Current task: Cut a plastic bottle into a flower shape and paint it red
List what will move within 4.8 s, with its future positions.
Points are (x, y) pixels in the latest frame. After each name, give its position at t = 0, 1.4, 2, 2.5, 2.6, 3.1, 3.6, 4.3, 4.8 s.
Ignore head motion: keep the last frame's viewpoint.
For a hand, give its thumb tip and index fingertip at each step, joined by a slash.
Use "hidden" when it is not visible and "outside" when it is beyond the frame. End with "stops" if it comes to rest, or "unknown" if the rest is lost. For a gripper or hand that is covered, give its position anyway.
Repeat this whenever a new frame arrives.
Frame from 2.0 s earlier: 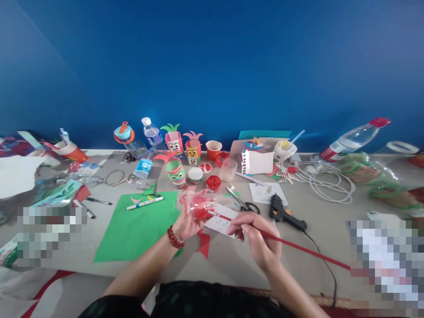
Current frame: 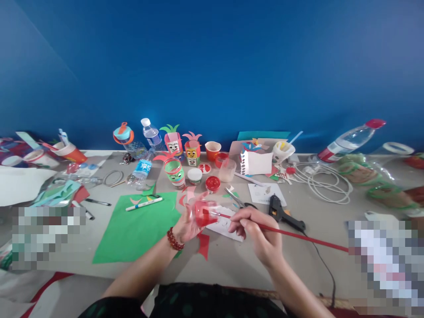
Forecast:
long red paintbrush: (279, 231) (274, 252) (270, 260) (272, 261) (272, 260) (270, 261) (271, 261) (276, 244) (275, 251)
right hand: (243, 219)/(233, 223) (239, 231)/(227, 233) (239, 241)/(227, 243) (242, 241)/(228, 242) (242, 240)/(229, 240) (240, 240)/(228, 242) (241, 240)/(229, 242) (242, 227)/(233, 227) (241, 235)/(233, 238)

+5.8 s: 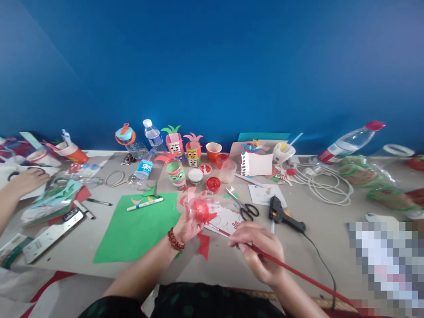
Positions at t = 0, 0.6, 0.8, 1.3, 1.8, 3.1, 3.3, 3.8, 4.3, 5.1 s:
clear plastic bottle flower with red paint: (202, 211) (202, 212) (203, 214) (205, 217) (207, 220) (208, 222) stops
long red paintbrush: (273, 259) (281, 240) (279, 231) (279, 227) (284, 226) (287, 220) (282, 219) (286, 220) (287, 223) (288, 235)
left hand: (187, 201)/(205, 189) (185, 203)/(205, 191) (186, 207)/(206, 192) (189, 210)/(206, 192) (190, 213)/(207, 193) (193, 215)/(209, 194) (193, 215)/(209, 194) (195, 216)/(210, 195) stops
right hand: (243, 242)/(232, 244) (252, 228)/(243, 231) (247, 222)/(240, 225) (249, 220)/(242, 223) (251, 219)/(245, 224) (254, 216)/(248, 220) (251, 217)/(245, 222) (253, 217)/(247, 222) (254, 216)/(246, 222) (255, 224)/(247, 232)

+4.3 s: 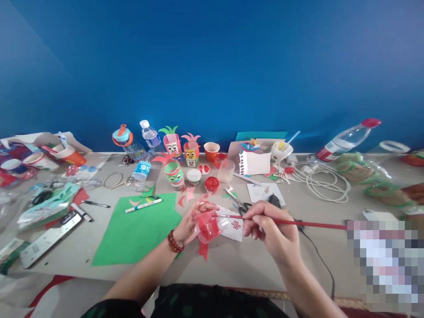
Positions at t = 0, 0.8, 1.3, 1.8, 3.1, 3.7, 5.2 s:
long red paintbrush: (285, 222) (286, 234) (279, 241) (278, 256) (275, 258) (286, 251) (291, 225)
right hand: (252, 216)/(245, 222) (253, 224)/(245, 232) (250, 228)/(242, 234) (248, 240)/(239, 244) (248, 241)/(236, 246) (257, 236)/(246, 243) (256, 217)/(249, 223)

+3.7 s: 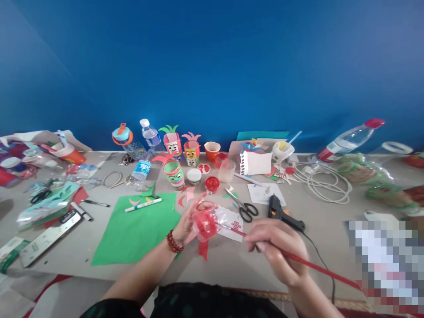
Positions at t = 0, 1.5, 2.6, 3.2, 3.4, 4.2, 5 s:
long red paintbrush: (288, 254) (293, 227) (291, 219) (290, 218) (295, 220) (291, 225) (287, 228)
right hand: (258, 238)/(247, 246) (256, 219)/(250, 225) (258, 218)/(252, 226) (258, 219)/(251, 227) (261, 219)/(253, 226) (258, 222)/(251, 227) (257, 222)/(249, 228)

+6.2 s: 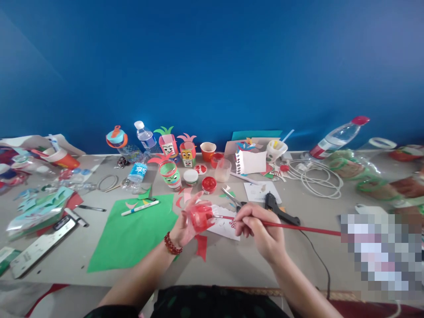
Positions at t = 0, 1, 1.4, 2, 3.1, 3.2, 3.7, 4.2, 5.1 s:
long red paintbrush: (276, 224) (273, 233) (272, 231) (274, 230) (271, 226) (274, 225) stops

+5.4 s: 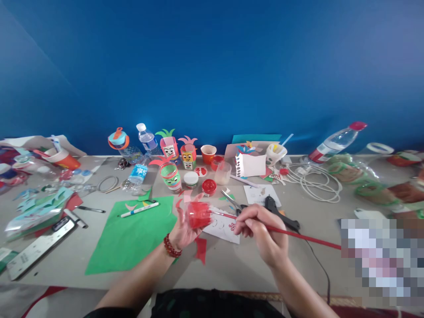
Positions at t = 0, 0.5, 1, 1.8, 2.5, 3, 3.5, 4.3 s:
clear plastic bottle flower with red paint: (199, 214) (198, 215) (199, 217) (202, 220) (203, 227) (205, 228) (201, 219) (202, 221)
long red paintbrush: (278, 231) (278, 228) (276, 228) (284, 227) (284, 228) (282, 227) (283, 241) (283, 238)
left hand: (181, 206)/(201, 194) (180, 206)/(200, 193) (179, 207)/(201, 195) (180, 212)/(202, 195) (182, 220)/(202, 194) (183, 219)/(203, 195) (180, 212)/(202, 195) (181, 215)/(201, 194)
right hand: (247, 218)/(239, 224) (248, 218)/(239, 225) (249, 219)/(241, 226) (251, 218)/(244, 224) (251, 221)/(245, 227) (252, 221)/(246, 228) (252, 226)/(244, 237) (250, 222)/(242, 230)

